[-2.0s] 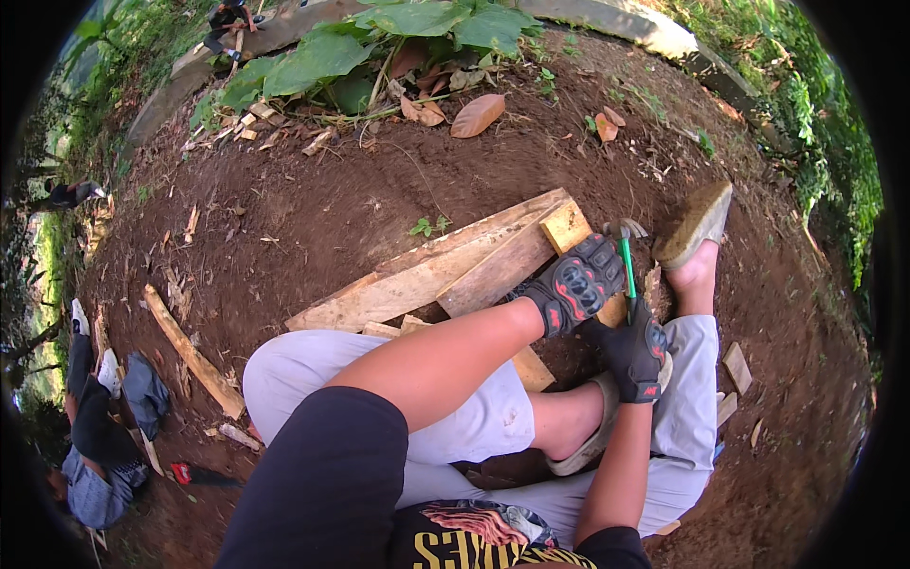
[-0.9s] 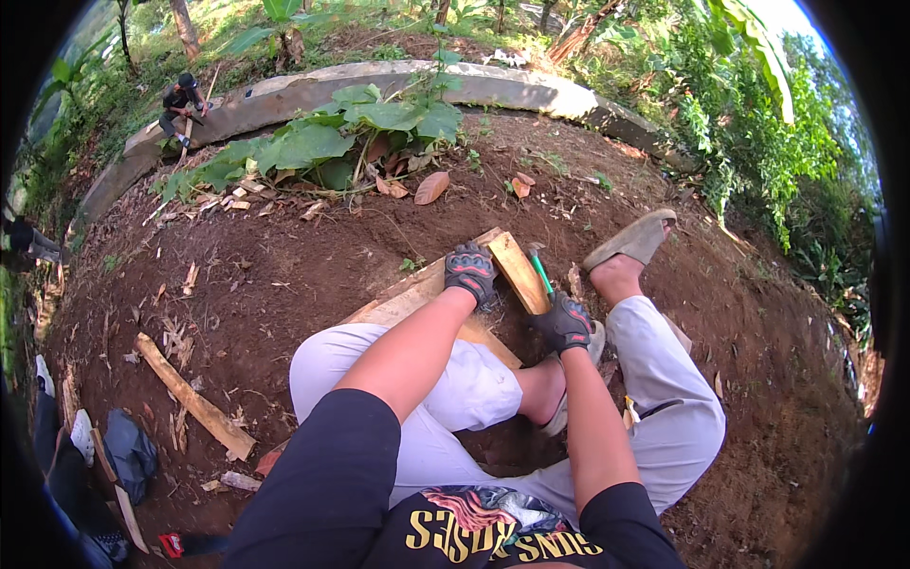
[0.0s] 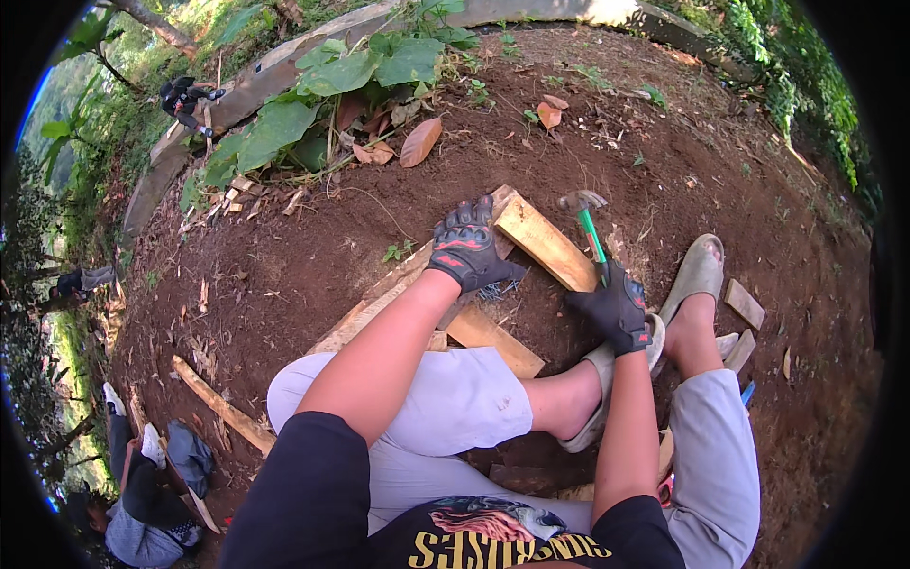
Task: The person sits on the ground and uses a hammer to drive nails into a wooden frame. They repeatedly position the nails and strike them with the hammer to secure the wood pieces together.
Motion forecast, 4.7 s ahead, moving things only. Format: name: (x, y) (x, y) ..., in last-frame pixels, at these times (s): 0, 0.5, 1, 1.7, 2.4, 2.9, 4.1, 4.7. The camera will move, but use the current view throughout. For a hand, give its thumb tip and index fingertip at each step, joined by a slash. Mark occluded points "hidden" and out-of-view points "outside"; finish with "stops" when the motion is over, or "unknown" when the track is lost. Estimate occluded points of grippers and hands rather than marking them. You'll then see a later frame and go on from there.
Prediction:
green-handled claw hammer: (593, 238) (638, 242) (643, 277) (603, 261) (604, 260) (594, 245) (605, 289) (601, 289)
short yellowish wood block: (549, 245) (593, 256) (602, 275) (581, 260) (579, 257) (572, 247) (576, 280) (571, 281)
short dark brown plank: (469, 266) (496, 265) (498, 275) (509, 235) (493, 247) (493, 247) (500, 280) (499, 277)
left hand: (518, 272)/(479, 195) (532, 285)/(507, 229) (550, 290)/(529, 223) (495, 274)/(481, 215) (415, 327)/(401, 294) (417, 307)/(406, 288) (525, 266)/(522, 234) (534, 220)/(540, 213)
right hand: (576, 298)/(599, 273) (625, 304)/(646, 276) (623, 328)/(648, 306) (600, 305)/(607, 292) (596, 309)/(612, 286) (600, 272)/(599, 264) (588, 332)/(612, 316) (584, 334)/(611, 319)

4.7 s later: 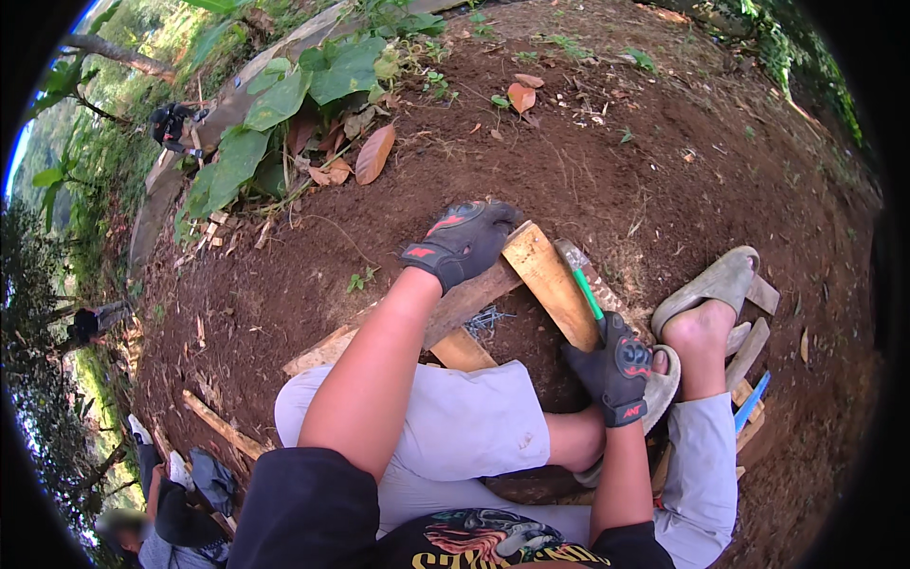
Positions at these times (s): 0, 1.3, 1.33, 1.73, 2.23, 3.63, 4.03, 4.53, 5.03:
green-handled claw hammer: (589, 294) (583, 294) (583, 294) (584, 296) (583, 294) (738, 273) (614, 289) (632, 287) (590, 294)
short yellowish wood block: (555, 287) (549, 286) (549, 286) (549, 287) (547, 285) (707, 248) (575, 278) (590, 275) (554, 286)
curved strip of bark-covered wood: (600, 286) (600, 286) (600, 286) (600, 286) (600, 286) (534, 76) hidden hidden hidden
left hand: (502, 229)/(512, 218) (501, 247)/(499, 230) (500, 247)/(499, 231) (496, 243)/(495, 230) (491, 243)/(497, 232) (477, 153)/(445, 118) (497, 202)/(487, 186) (492, 226)/(510, 211) (512, 234)/(528, 214)
right hand: (571, 345)/(602, 326) (568, 344)/(598, 322) (568, 345)/(598, 322) (569, 345)/(600, 322) (568, 343)/(598, 323) (674, 317)/(700, 311) (584, 344)/(616, 323) (603, 339)/(633, 314) (573, 345)/(607, 319)

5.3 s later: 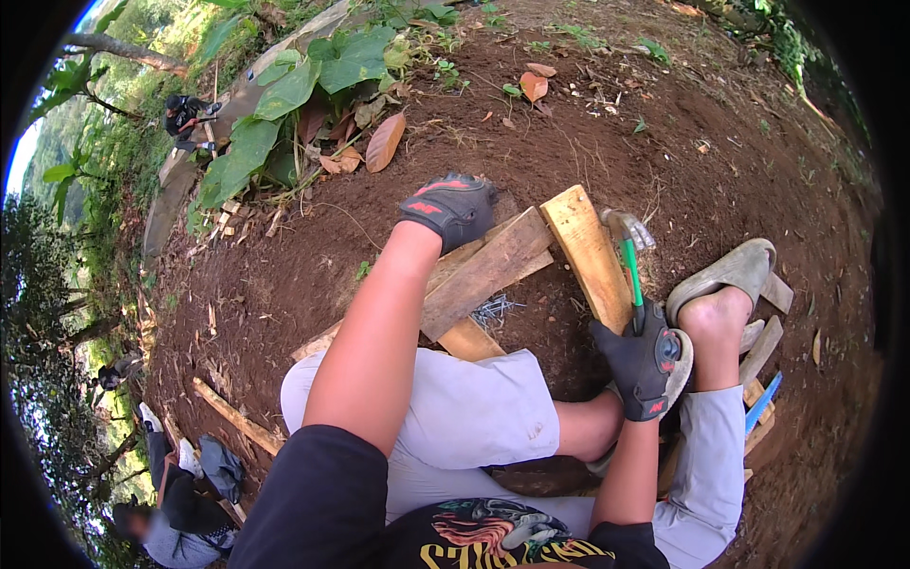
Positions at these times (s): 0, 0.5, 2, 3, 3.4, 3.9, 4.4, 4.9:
green-handled claw hammer: (633, 273) (667, 263) (597, 288) (652, 262) (641, 254) stops
short yellowish wood block: (591, 259) (628, 238) (566, 270) (572, 280) (561, 270) stops
left hand: (497, 225)/(489, 194) (534, 267)/(511, 196) (539, 245)/(526, 189) (538, 243)/(508, 225) (541, 235)/(511, 222) (512, 223)/(515, 211) (530, 223)/(517, 214) (548, 229)/(515, 222)
right hand: (595, 326)/(630, 309) (618, 310)/(647, 306) (585, 334)/(619, 306) (644, 311)/(669, 291) (555, 319)/(593, 264) (566, 317)/(595, 265) (565, 315)/(594, 260) (556, 303)/(597, 254)

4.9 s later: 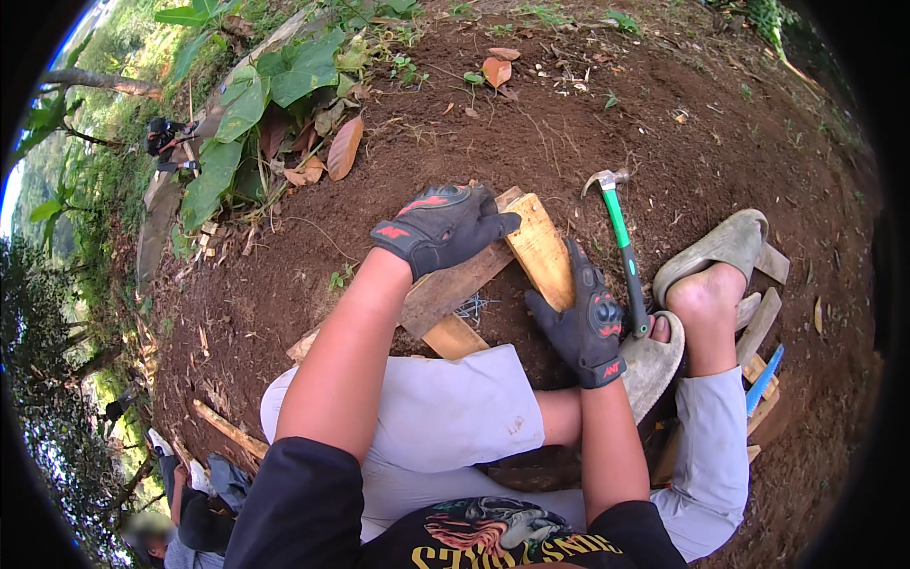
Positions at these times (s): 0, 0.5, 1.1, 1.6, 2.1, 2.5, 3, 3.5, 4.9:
short yellowish wood block: (542, 257) (584, 253) (577, 252) (585, 279) (542, 257) (527, 250) stops
short dark brown plank: (456, 280) (485, 282) (427, 266) (435, 263) (454, 270) (451, 275) stops
left hand: (517, 222)/(484, 217) (507, 277)/(482, 254) (439, 247)/(417, 238) (442, 248)/(422, 239) (475, 244)/(460, 226) (494, 226)/(489, 198) (466, 225)/(477, 205) (473, 227)/(487, 203) (496, 240)/(482, 210)
right hand: (535, 297)/(575, 242) (558, 279)/(608, 241) (546, 294)/(591, 239) (587, 296)/(579, 263) (547, 299)/(578, 237) (528, 292)/(557, 235) stops

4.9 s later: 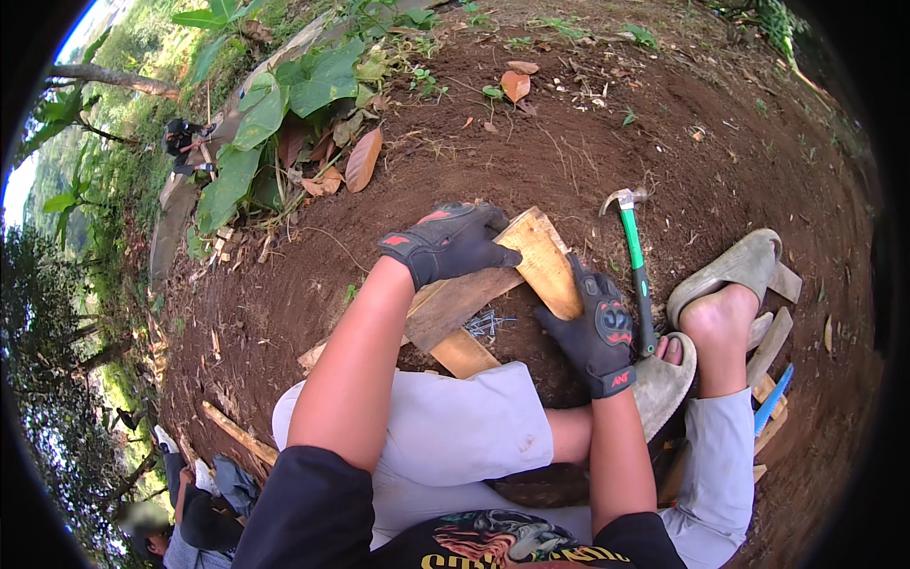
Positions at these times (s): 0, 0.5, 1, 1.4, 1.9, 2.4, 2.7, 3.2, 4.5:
green-handled claw hammer: (636, 259) (636, 259) (636, 259) (636, 259) (636, 259) (636, 259) (636, 259) (636, 259) (585, 297)
short yellowish wood block: (545, 267) (532, 271) (530, 273) (528, 272) (542, 270) (552, 269) (553, 269) (558, 280) (561, 281)
short dark brown plank: (466, 296) (472, 296) (472, 296) (472, 297) (456, 299) (486, 289) stops
left hand: (513, 259)/(499, 228) (515, 242)/(491, 217) (504, 244)/(492, 217) (511, 250)/(493, 221) (499, 288)/(491, 243) (561, 262)/(501, 232) (558, 261)/(512, 228) stops
right hand: (543, 313)/(574, 257) (538, 312)/(561, 260) (541, 313)/(562, 264) (539, 315)/(563, 264) (545, 313)/(572, 259) (551, 309)/(576, 259) (552, 308)/(577, 257) (576, 306)/(606, 265) (570, 351)/(583, 324)

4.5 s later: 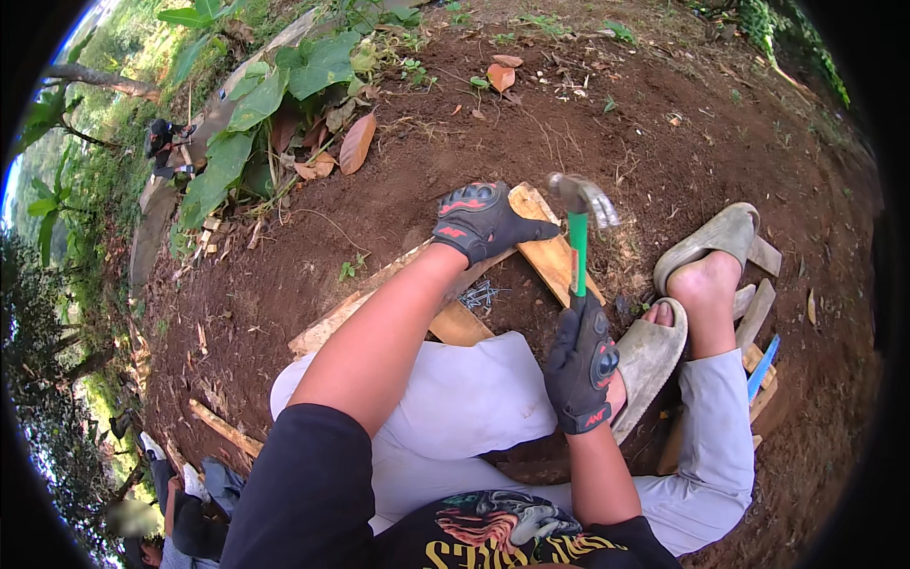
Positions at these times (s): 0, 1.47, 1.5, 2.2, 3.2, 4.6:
green-handled claw hammer: (579, 260) (552, 251) (557, 251) (605, 271) (602, 253) (562, 247)
short yellowish wood block: (552, 253) (554, 252) (555, 251) (551, 251) (553, 259) (532, 258)
left hand: (553, 234)/(507, 207) (550, 233)/(503, 206) (549, 233)/(502, 205) (553, 235)/(507, 210) (547, 233)/(502, 205) (501, 263)/(479, 215)
right hand: (567, 314)/(577, 289) (556, 310)/(572, 287) (559, 311)/(575, 287) (566, 309)/(582, 288) (590, 307)/(597, 291) (563, 308)/(572, 290)

